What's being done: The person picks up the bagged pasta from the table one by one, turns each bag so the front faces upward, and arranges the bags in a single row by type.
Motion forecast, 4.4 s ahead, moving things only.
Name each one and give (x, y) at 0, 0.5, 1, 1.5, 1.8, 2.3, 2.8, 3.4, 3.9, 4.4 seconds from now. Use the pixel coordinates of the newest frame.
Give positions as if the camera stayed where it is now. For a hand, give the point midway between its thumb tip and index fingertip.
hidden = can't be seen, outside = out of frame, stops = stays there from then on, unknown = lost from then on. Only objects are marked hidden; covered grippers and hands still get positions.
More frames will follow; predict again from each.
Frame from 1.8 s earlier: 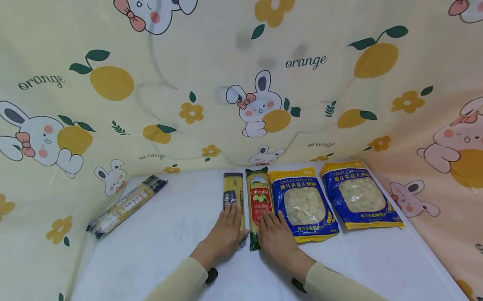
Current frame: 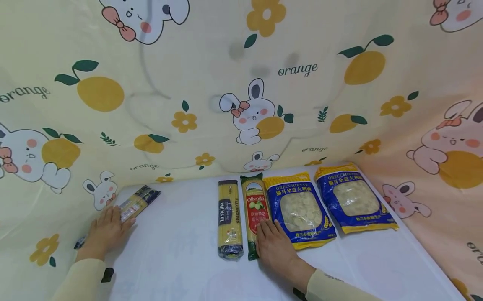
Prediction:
clear spaghetti bag with dark blue ends: (118, 217) (119, 218) (135, 220) (159, 228) (173, 235) (191, 243) (193, 243) (200, 244) stops
left hand: (130, 212) (133, 215) (149, 218) (172, 225) (183, 232) (198, 236) (204, 231) (206, 230) (207, 204) (207, 201)
right hand: (261, 233) (260, 233) (261, 233) (261, 233) (261, 233) (261, 233) (261, 232) (259, 242) (220, 273) (218, 276)

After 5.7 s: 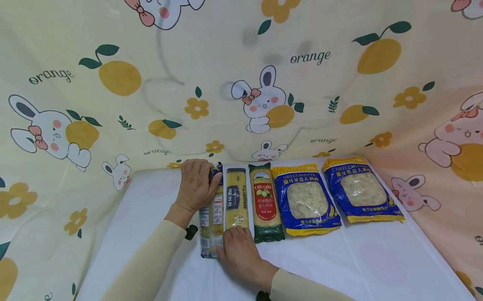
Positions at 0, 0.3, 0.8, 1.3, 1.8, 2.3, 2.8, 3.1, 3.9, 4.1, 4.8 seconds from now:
left hand: (220, 170) (224, 169) (222, 166) (214, 165) (211, 164) (211, 165) (215, 169) (213, 169) (213, 170) (212, 170) (204, 166)
right hand: (224, 244) (225, 244) (223, 242) (223, 242) (224, 239) (229, 233) (226, 233) (227, 234) (224, 232) stops

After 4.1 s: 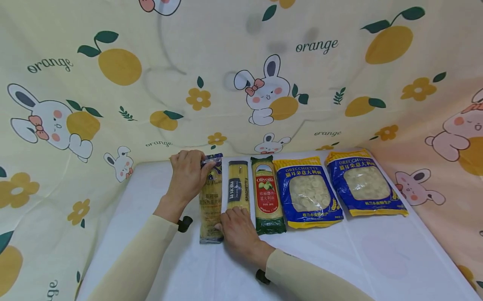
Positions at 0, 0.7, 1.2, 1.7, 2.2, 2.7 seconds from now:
left hand: (214, 162) (205, 159) (204, 163) (202, 163) (203, 165) (209, 167)

